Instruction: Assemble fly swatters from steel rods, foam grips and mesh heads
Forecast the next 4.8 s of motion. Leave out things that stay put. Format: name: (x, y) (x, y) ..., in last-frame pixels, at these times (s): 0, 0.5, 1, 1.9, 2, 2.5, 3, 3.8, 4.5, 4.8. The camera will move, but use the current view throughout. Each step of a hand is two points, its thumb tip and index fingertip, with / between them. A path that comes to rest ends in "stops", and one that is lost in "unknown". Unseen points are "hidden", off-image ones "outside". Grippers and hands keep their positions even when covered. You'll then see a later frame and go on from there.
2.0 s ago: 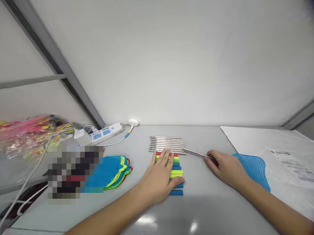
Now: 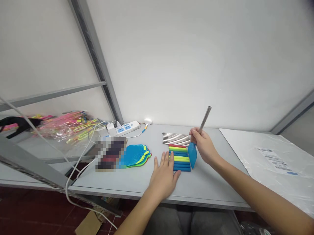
telescopic steel rod: (203, 124) (206, 122) (292, 158) (162, 199) (157, 195) (143, 164) (141, 165) (198, 169) (198, 133) (176, 130)
blue mesh swatter head: (192, 155) (193, 154) (218, 192) (153, 194) (147, 190) (133, 157) (135, 156) (132, 155) stops
left hand: (180, 170)/(173, 153) (180, 169)/(174, 153) (202, 172)/(205, 167) (152, 187)/(152, 172) (144, 182)/(145, 168) (119, 161)/(117, 150) (125, 168)/(124, 156) (189, 174)/(182, 181) (202, 154)/(202, 147) (188, 180)/(178, 153)
right hand: (192, 128)/(191, 136) (195, 127)/(194, 134) (267, 146)/(271, 176) (174, 203)/(165, 190) (168, 193)/(160, 185) (147, 155)/(149, 158) (148, 155)/(150, 155) (217, 162)/(221, 171) (197, 126)/(196, 133) (175, 128)/(174, 131)

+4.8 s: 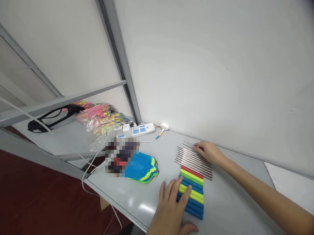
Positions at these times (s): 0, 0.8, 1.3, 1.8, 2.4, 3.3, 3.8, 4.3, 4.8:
blue foam grip: (191, 213) (191, 213) (191, 213) (191, 213) (191, 213) (191, 213) (187, 214) (187, 216) (178, 205)
left hand: (196, 230)/(191, 188) (204, 230)/(197, 186) (201, 224)/(196, 184) (181, 218)/(174, 181) (178, 215)/(176, 187) (174, 221)/(179, 209) (173, 218)/(176, 213) (171, 212)/(174, 212) (164, 202)/(167, 200)
right hand: (195, 147)/(193, 148) (206, 154)/(201, 147) (219, 233)/(226, 210) (220, 230)/(226, 207) unknown

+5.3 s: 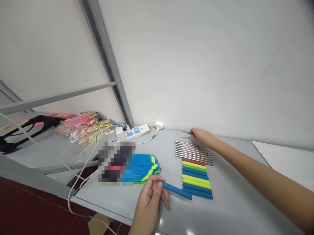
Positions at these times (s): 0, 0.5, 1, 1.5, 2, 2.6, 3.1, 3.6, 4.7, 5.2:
telescopic steel rod: (194, 135) (294, 185) outside outside (261, 209) (281, 202) (259, 191) (250, 226) (200, 222) (219, 182)
blue foam grip: (176, 191) (197, 200) (208, 218) (221, 233) outside hidden hidden outside outside (234, 202)
left hand: (161, 181)/(164, 181) (184, 202)/(187, 203) (195, 222)/(196, 223) outside outside/(215, 232) outside (307, 217)/outside (274, 222)/outside (187, 207)/(205, 232) (198, 173)/(203, 171)
right hand: (193, 136)/(192, 136) (302, 173)/outside unknown

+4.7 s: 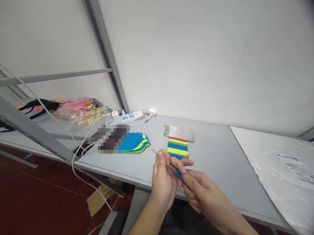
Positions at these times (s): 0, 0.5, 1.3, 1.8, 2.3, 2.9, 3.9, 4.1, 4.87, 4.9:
telescopic steel rod: (171, 166) (191, 149) (207, 157) (204, 169) (200, 171) (198, 172) (202, 171) (198, 172) stops
blue mesh swatter head: (130, 142) (130, 142) (133, 142) (163, 147) (162, 148) (159, 151) (161, 152) (160, 152) (163, 146) (163, 146)
blue foam grip: (182, 178) (199, 161) (220, 173) (220, 182) (219, 184) (216, 184) (220, 183) (215, 183) (212, 185) (212, 184)
left hand: (160, 152)/(170, 165) (170, 133)/(176, 136) (130, 151)/(136, 147) (161, 155)/(169, 156) (158, 160)/(166, 161) (160, 157)/(165, 160) (161, 166)/(162, 169) (158, 156)/(153, 155) (173, 155)/(176, 151) (174, 155)/(176, 151)
right hand: (183, 172)/(184, 189) (197, 164)/(194, 162) (214, 172)/(213, 168) (213, 180)/(209, 177) (211, 182)/(207, 180) (210, 182)/(205, 178) (212, 181)/(206, 176) (211, 182)/(204, 175) (208, 182)/(199, 181) (207, 183)/(199, 181)

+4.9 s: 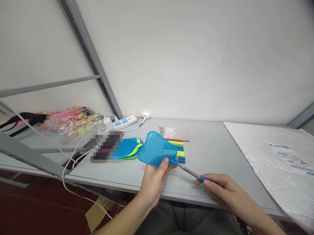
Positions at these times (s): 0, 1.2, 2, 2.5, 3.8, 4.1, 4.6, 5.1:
telescopic steel rod: (193, 174) (192, 179) (210, 166) (197, 165) (179, 154) (178, 157) (180, 155) (158, 153)
blue mesh swatter head: (156, 149) (159, 140) (176, 133) (154, 139) (120, 119) (103, 125) (97, 126) (69, 115)
blue foam grip: (208, 183) (207, 195) hidden hidden (247, 192) (250, 186) (258, 175) (246, 180)
left hand: (167, 157)/(170, 153) (169, 149)/(181, 157) (200, 150)/(208, 154) (179, 151)/(182, 151) (178, 152)/(187, 154) (161, 148)/(166, 149) (157, 148)/(165, 147) (159, 152)/(169, 155)
right hand: (204, 182)/(196, 181) (198, 191)/(200, 204) (206, 168)/(202, 162) (195, 167)/(196, 176) (200, 166)/(195, 171) (205, 172)/(201, 175) (209, 166)/(205, 165) (206, 170)/(202, 170)

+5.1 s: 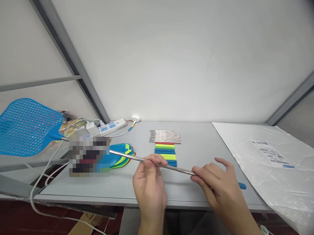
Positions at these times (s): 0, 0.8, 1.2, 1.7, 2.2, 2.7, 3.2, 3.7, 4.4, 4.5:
telescopic steel rod: (147, 161) (171, 158) (179, 160) (165, 162) (163, 156) (168, 154) (210, 167) (226, 174) (228, 179) (231, 181)
blue mesh swatter head: (28, 127) (10, 130) (23, 121) outside (56, 128) (43, 146) (85, 133) (101, 148) (110, 155) (110, 158)
blue foam grip: (235, 184) outside outside (309, 188) (307, 177) (287, 158) outside hidden hidden hidden
left hand: (147, 162)/(158, 164) (119, 146)/(129, 146) (159, 153)/(170, 155) (129, 154)/(139, 156) (138, 146)/(144, 149) (151, 150)/(158, 150) (171, 153)/(177, 154) (139, 152)/(146, 152) (119, 158)/(131, 154) (121, 160)/(133, 157)
right hand: (197, 175)/(193, 175) (253, 180)/(250, 175) (235, 177)/(232, 172) (242, 176)/(239, 173) (251, 168)/(246, 167) (286, 172)/(295, 173) (268, 167)/(259, 178) (283, 168)/(274, 183) (280, 173)/(285, 190) (287, 178)/(290, 195)

